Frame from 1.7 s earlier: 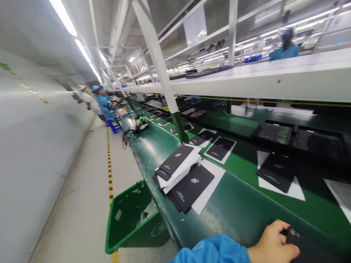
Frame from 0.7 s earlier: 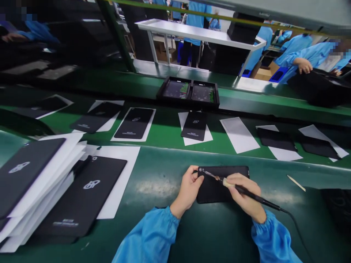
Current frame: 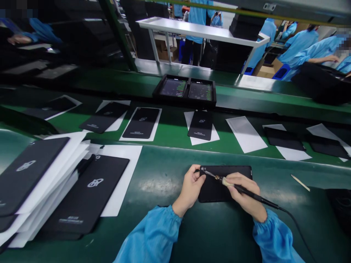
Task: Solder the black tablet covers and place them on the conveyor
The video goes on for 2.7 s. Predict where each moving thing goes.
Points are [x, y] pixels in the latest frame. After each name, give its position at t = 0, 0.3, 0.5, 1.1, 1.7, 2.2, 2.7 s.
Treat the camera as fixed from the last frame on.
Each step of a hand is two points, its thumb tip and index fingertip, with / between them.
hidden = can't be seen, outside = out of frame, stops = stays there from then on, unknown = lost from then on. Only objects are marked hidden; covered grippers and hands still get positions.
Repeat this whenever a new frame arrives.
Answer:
soldering iron: [239, 188] [243, 187] [243, 184] [241, 181] [239, 183] [241, 191] [238, 193]
right hand: [229, 186]/[226, 184] [232, 183]/[229, 182] [231, 181]/[228, 180] [229, 177]/[226, 178] [228, 179]/[225, 180] [233, 185]/[229, 185] [231, 185]/[227, 186]

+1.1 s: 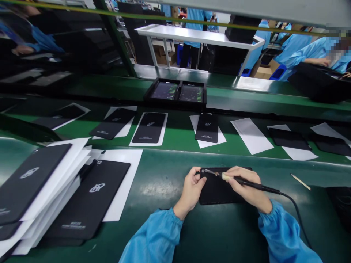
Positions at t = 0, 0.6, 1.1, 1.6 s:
soldering iron: [240, 181] [238, 184] [241, 192] [238, 193]
right hand: [229, 178]/[226, 179] [227, 180]/[225, 181] [233, 186]/[229, 185] [231, 185]/[227, 187]

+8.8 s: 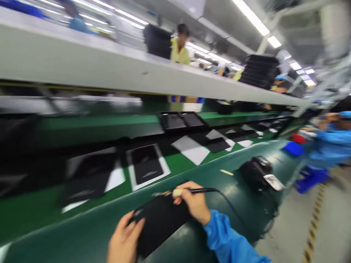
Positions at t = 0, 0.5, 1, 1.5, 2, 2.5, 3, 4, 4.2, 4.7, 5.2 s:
soldering iron: [186, 191] [180, 214] [175, 217] [177, 213] [175, 208] [175, 211] [177, 212] [184, 211] [183, 195] [219, 149] [190, 155]
black tablet cover: hidden [147, 226] [145, 226] [146, 225] [145, 227] [146, 226] [148, 226] [145, 224] [149, 221] [202, 151] [202, 150]
black tablet cover: [146, 164] [146, 164] [146, 164] [146, 164] [146, 164] [146, 164] [146, 164] [146, 164] [146, 164] [146, 164] [169, 153]
right hand: [180, 191]/[176, 191] [171, 218]/[167, 218] [167, 222]/[160, 224] [168, 218]/[161, 220] [164, 213]/[157, 217] [164, 217]/[158, 219] [167, 216]/[162, 217] [174, 212]/[169, 208] [176, 196]/[169, 194] [215, 144]/[214, 144] [176, 167]/[181, 161]

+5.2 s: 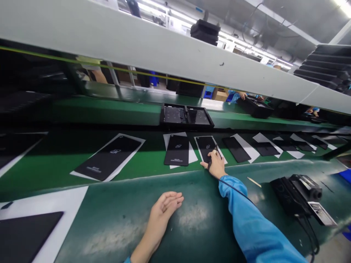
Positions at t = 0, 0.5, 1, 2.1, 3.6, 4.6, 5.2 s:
soldering iron: [218, 153] [233, 149] [226, 177] [205, 213] [205, 201] [205, 204] [207, 211]
black tablet cover: [207, 148] [223, 143] [196, 204] [186, 209] stops
left hand: [179, 199]/[177, 197] [178, 201]/[176, 197] [170, 198]/[170, 190] [176, 204]/[171, 199] stops
right hand: [203, 161]/[208, 157] [231, 148]/[229, 145] [219, 176]/[219, 179] [197, 212]/[192, 211] [194, 203]/[190, 203] [194, 205]/[190, 204] [199, 208]/[195, 207]

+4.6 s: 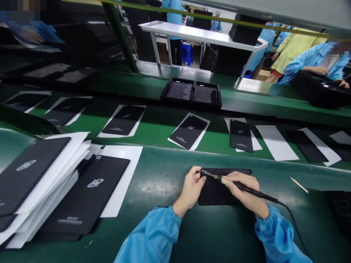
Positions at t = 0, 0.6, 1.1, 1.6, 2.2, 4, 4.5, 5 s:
soldering iron: [240, 186] [241, 193] [238, 195] [244, 169] [314, 150] hidden [253, 177] [249, 186]
black tablet cover: [224, 186] [224, 185] [224, 186] [232, 187] [294, 141] hidden [333, 147] [333, 147]
black tablet cover: [241, 135] [241, 135] [241, 135] [241, 135] [241, 135] [228, 197] [232, 201] [226, 192]
right hand: [228, 184]/[224, 182] [232, 187]/[228, 185] [229, 187]/[225, 186] [238, 172]/[233, 167] [309, 142]/[306, 143] unknown

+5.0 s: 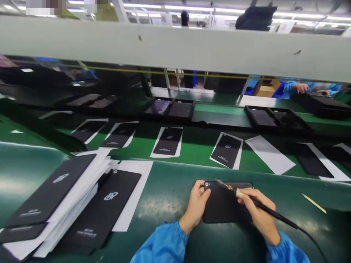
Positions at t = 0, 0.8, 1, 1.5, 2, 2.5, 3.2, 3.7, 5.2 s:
soldering iron: [255, 202] [245, 209] [245, 209] [246, 201] [248, 201] [244, 201] [246, 211] [244, 211] [248, 148]
black tablet cover: [228, 202] [230, 204] [230, 204] [231, 205] [231, 205] [230, 206] [231, 204] [228, 203] [302, 153]
right hand: [244, 196]/[241, 194] [234, 205]/[230, 203] [234, 204]/[230, 202] [234, 198]/[230, 197] [234, 197]/[231, 196] [232, 198]/[229, 198] [237, 202]/[232, 203] [237, 204]/[233, 203] [233, 154]/[241, 151]

